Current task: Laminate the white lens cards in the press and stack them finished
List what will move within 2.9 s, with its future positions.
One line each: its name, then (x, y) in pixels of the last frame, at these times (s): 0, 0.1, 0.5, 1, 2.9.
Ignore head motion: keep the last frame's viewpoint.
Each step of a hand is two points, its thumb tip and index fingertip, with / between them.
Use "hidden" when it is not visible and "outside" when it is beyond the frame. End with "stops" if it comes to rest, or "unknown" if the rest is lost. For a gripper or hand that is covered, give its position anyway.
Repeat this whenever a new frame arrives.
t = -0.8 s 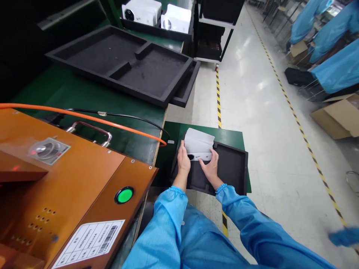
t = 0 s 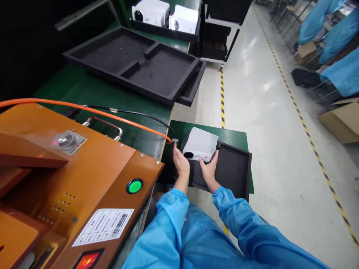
left hand: (178, 151)/(178, 144) (182, 157)/(177, 151) (192, 153)/(186, 149) (190, 155)/(188, 153) outside

